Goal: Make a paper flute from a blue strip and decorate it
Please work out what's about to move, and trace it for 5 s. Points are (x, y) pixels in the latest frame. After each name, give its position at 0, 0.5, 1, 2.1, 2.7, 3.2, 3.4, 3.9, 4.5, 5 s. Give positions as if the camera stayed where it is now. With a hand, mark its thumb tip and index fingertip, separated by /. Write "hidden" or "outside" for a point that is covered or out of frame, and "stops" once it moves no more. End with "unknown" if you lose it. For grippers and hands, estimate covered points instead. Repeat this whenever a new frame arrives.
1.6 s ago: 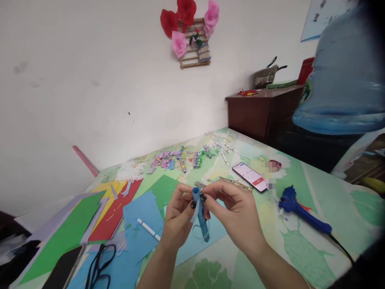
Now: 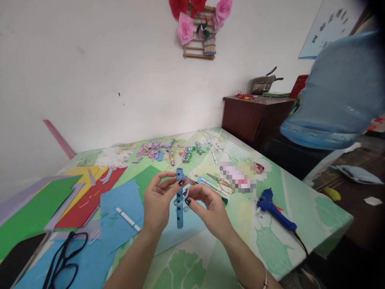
blue paper flute tube with black dots: (180, 198) (187, 202) (188, 197) (186, 194) (184, 192) (190, 192) (193, 188) (195, 187) (191, 185) (187, 184)
curled light blue paper strip: (185, 195) (191, 198) (192, 190) (190, 187) (188, 188) (194, 186) (197, 184) (199, 183) (195, 181) (189, 182)
left hand: (185, 181)/(175, 174) (187, 182)/(181, 176) (187, 181)/(187, 177) (185, 181)/(185, 174) (184, 180)/(180, 171) (187, 181)/(183, 170) (195, 189)/(189, 177) (198, 190)/(194, 184) (194, 186)/(193, 182) (189, 181)/(191, 182)
right hand: (186, 199)/(186, 194) (186, 202)/(185, 196) (196, 190)/(191, 187) (197, 193)/(197, 190) (190, 199)/(191, 194) (189, 198)/(192, 194) (193, 194)/(195, 191) (195, 193)/(197, 190) (201, 195)/(201, 191) (262, 198)/(261, 194)

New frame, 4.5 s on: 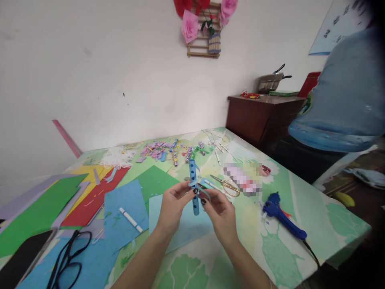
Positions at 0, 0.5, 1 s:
curled light blue paper strip: (198, 184) (192, 185) (189, 189)
left hand: (198, 190)/(196, 184) (192, 183)/(194, 184) (191, 183)/(196, 183)
right hand: (204, 199)/(205, 194) (270, 203)/(268, 199) unknown

